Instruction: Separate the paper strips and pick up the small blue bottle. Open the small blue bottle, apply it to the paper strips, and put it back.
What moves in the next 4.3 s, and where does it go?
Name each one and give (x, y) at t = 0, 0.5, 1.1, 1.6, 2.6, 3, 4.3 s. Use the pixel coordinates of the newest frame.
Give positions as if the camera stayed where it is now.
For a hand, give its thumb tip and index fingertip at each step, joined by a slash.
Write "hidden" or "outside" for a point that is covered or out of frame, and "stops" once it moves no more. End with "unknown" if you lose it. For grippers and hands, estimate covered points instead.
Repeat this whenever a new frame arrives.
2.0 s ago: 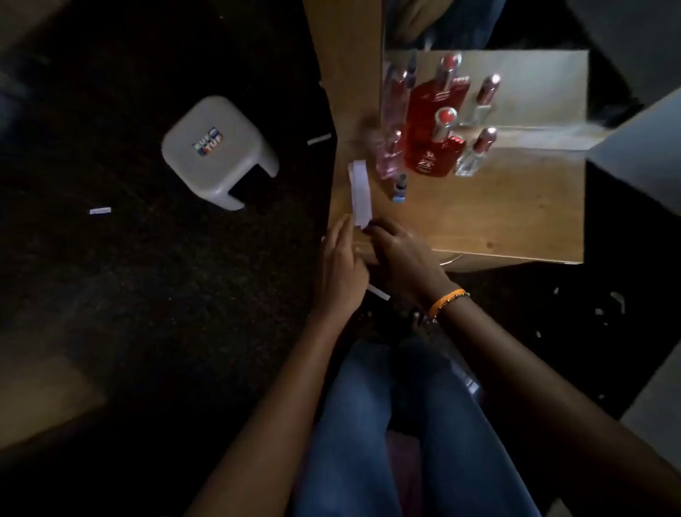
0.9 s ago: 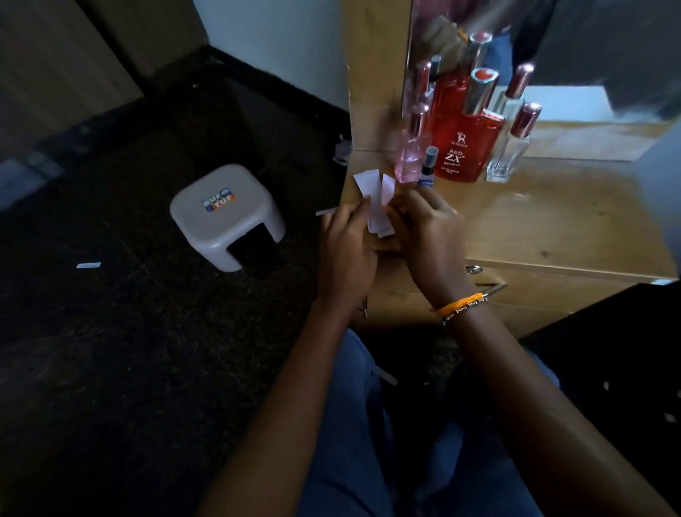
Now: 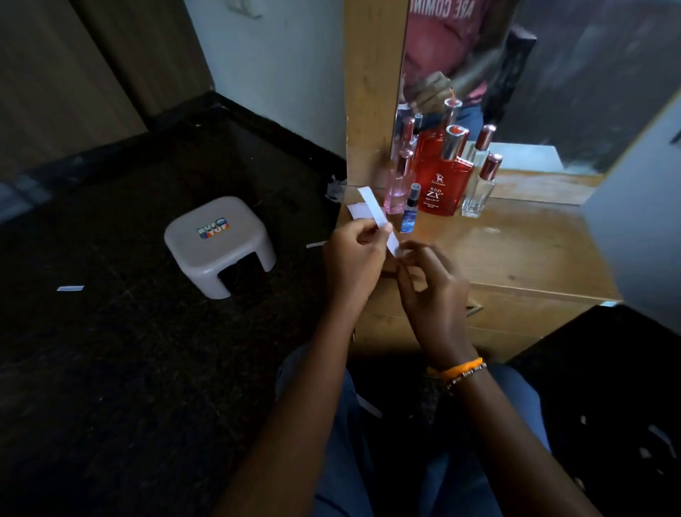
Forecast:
small blue spray bottle: (410, 214) (410, 214) (409, 214) (434, 233) (434, 250) (477, 234) (478, 255)
white paper strip: (378, 217) (439, 253) (444, 251) (449, 255) (449, 255) (449, 255) (443, 259)
small clear cap: (415, 191) (415, 191) (413, 191) (437, 200) (488, 239) stops
left hand: (384, 221)/(388, 231) (441, 261)/(441, 255) (417, 213)/(404, 192) (438, 213)/(444, 202) (443, 228)/(458, 219) (454, 216)/(456, 202) (450, 250)/(452, 243)
right hand: (400, 259)/(399, 251) (440, 248)/(456, 245) (447, 247)/(455, 239) (433, 198)/(433, 196) (484, 244)/(488, 218) (468, 248)/(480, 215) (456, 254)/(464, 216)

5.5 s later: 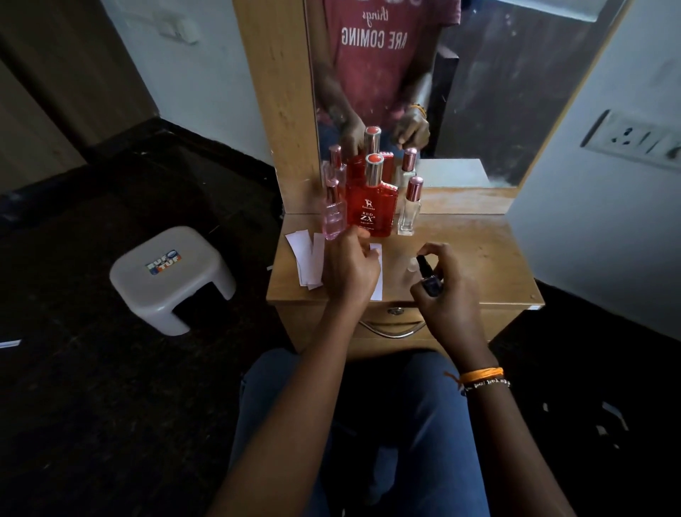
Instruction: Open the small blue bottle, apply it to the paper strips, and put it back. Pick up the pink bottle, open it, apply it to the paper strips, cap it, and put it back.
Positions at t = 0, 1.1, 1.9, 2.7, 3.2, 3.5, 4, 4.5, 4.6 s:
small blue spray bottle: (431, 281) (422, 286) (380, 233) stops
white paper strip: hidden (312, 251) (312, 251) (307, 255) (310, 271) (317, 268) (370, 283) (404, 264) (402, 264)
small clear cap: (412, 265) (398, 260) (386, 213) stops
left hand: (377, 247)/(371, 237) (397, 249)/(400, 260) (342, 255)/(348, 252) (296, 265)/(298, 246) (301, 264)/(298, 244) (306, 248)/(308, 247) (372, 270)/(362, 259) (340, 235)/(320, 214) (341, 225)/(316, 202)
right hand: (416, 278)/(417, 252) (397, 280)/(405, 259) (379, 228)/(383, 209) (317, 284)/(318, 246) (330, 289)/(321, 277) (348, 265)/(343, 244) (388, 265)/(402, 249) (409, 253)/(427, 230) (408, 254)/(422, 228)

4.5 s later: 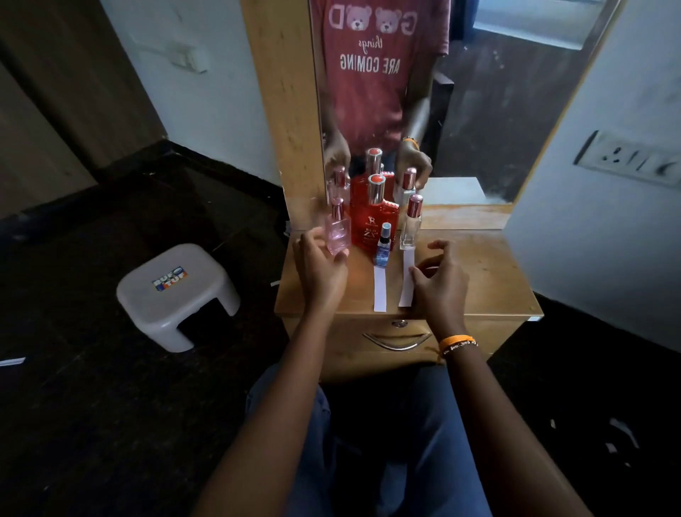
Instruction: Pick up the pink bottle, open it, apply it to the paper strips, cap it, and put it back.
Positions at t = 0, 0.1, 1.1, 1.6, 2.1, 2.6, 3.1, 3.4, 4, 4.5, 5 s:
pink perfume bottle: (337, 235) (337, 234) (362, 277) (319, 284) (381, 285) (461, 292) (464, 295) (460, 302) (454, 304) (448, 307) (440, 310)
white paper strip: (408, 277) (406, 277) (391, 295) (391, 295) (409, 297) (422, 299) (433, 300) (432, 293) (416, 317) (417, 323) (398, 308)
metallic pink cap: (336, 208) (337, 208) (372, 234) (356, 277) stops
left hand: (345, 250)/(325, 231) (346, 241)/(322, 220) (365, 265)/(364, 244) (319, 273)/(313, 253) (383, 272)/(383, 252) (398, 283)/(407, 251) (416, 280)/(420, 260) (421, 286)/(410, 263) (408, 286)/(402, 268) (413, 295)/(402, 286) (400, 286)/(399, 280)
right hand: (411, 267)/(428, 245) (410, 268)/(424, 243) (372, 228)/(370, 227) (354, 283)/(349, 271) (385, 301)/(386, 269) (447, 300)/(456, 276) (454, 285)/(452, 276) (460, 291)/(444, 273) (433, 302)/(459, 270) (424, 299)/(441, 267) (413, 299)/(424, 295)

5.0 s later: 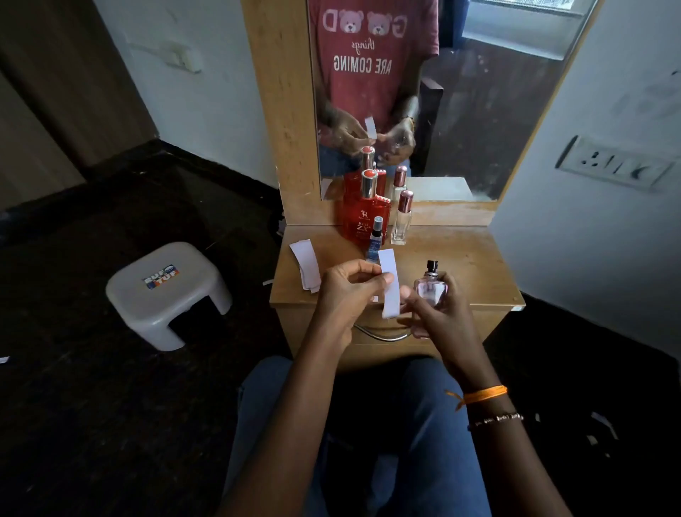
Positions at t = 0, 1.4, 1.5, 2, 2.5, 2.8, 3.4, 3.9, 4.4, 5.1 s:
pink perfume bottle: (429, 297) (425, 284) (437, 285) (444, 288) (439, 293) (418, 298) (394, 306) (390, 302) (399, 269) (401, 246)
white paper strip: (389, 284) (396, 301) (399, 298) (406, 286) (402, 274) (398, 284) stops
metallic pink cap: (347, 269) (347, 269) (347, 269) (347, 269) (347, 268) (347, 268) (384, 280) (385, 264) (405, 240) (407, 221)
left hand: (392, 274)/(390, 269) (397, 287)/(389, 274) (398, 284)/(389, 268) (404, 271)/(399, 255) (398, 275)/(395, 251) (354, 275)/(351, 258) (400, 280)/(376, 247) (388, 288)/(396, 282) (387, 267)/(379, 243) (366, 281)/(377, 271)
right hand: (403, 287)/(414, 284) (408, 288)/(420, 247) (418, 288)/(432, 249) (423, 290)/(441, 254) (415, 295)/(435, 258) (391, 305)/(413, 262) (369, 314)/(377, 263) (384, 292)/(384, 244) (399, 276)/(400, 257) (403, 253)/(411, 227)

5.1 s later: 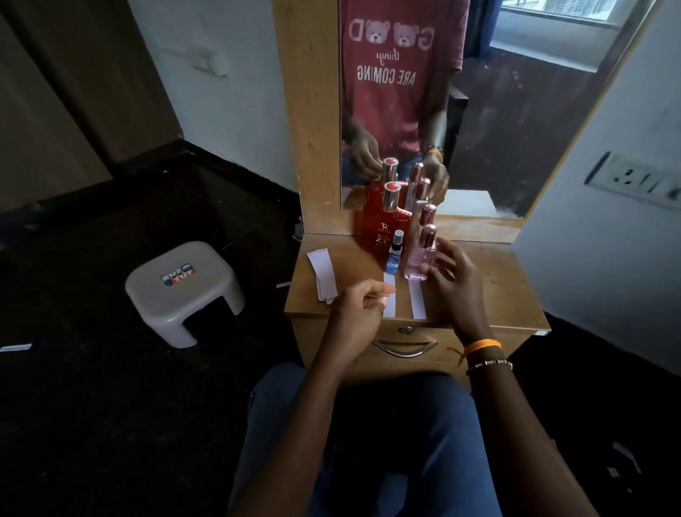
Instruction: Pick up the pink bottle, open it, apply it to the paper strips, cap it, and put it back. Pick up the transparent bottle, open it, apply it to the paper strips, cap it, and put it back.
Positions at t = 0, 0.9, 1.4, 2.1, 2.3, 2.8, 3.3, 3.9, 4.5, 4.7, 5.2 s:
transparent perfume bottle: (422, 239) (422, 239) (422, 239) (422, 239) (422, 239) (422, 239) (464, 243) (413, 288) (413, 289) (421, 301) (424, 308)
white paper strip: hidden hidden (324, 279) (333, 289) (356, 289) (386, 288) (400, 286) (397, 295) (393, 289) (376, 285) (382, 294)
metallic rose-red cap: (427, 214) (427, 214) (427, 214) (427, 214) (427, 214) (427, 214) (479, 207) (433, 254) hidden hidden hidden
left hand: (383, 296)/(396, 286) (307, 298)/(317, 275) (304, 302)/(316, 274) (344, 270)/(345, 265) (365, 273)/(366, 272) (383, 277)/(378, 270) (393, 278)/(405, 272) (418, 300)/(407, 284) (398, 284)/(399, 276) (374, 277)/(377, 261) (385, 277)/(385, 272)
right hand: (423, 268)/(432, 242) (329, 296)/(324, 294) (333, 295)/(343, 278) (344, 310)/(352, 299) (391, 260)/(395, 258) (430, 244)/(426, 217) (465, 237)/(468, 222) (414, 259)/(415, 236) (412, 276)/(405, 254) (416, 279)/(412, 255) (435, 283)/(418, 252)

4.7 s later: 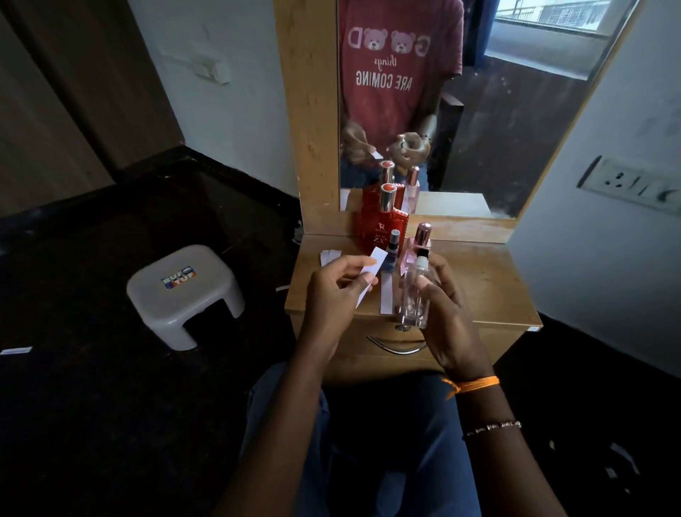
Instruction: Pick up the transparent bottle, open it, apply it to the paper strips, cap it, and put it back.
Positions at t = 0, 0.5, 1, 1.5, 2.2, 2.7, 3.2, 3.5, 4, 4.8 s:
transparent perfume bottle: (416, 295) (419, 303) (408, 284) (410, 288) (491, 291) (479, 301) (480, 302) (472, 302) (437, 291) (433, 296)
white paper strip: (370, 273) (377, 280) (376, 294) (375, 297) (456, 294) (458, 291) (456, 279) (457, 286) stops
metallic rose-red cap: hidden hidden hidden hidden hidden hidden hidden (495, 287) (498, 269) (447, 265)
left hand: (371, 273)/(374, 258) (381, 273)/(382, 268) (381, 284)/(380, 275) (381, 285)/(377, 274) (442, 293)/(449, 280) (445, 293)/(442, 276) (444, 297)/(447, 271) (471, 302)/(471, 288) (443, 297)/(442, 276) (441, 299)/(445, 283)
right hand: (411, 274)/(408, 252) (430, 279)/(413, 249) (394, 289)/(392, 255) (397, 293)/(395, 266) (469, 299)/(480, 266) (459, 301)/(468, 271) (456, 296)/(473, 266) (475, 269)/(475, 251) (479, 265)/(481, 251) (435, 296)/(437, 259)

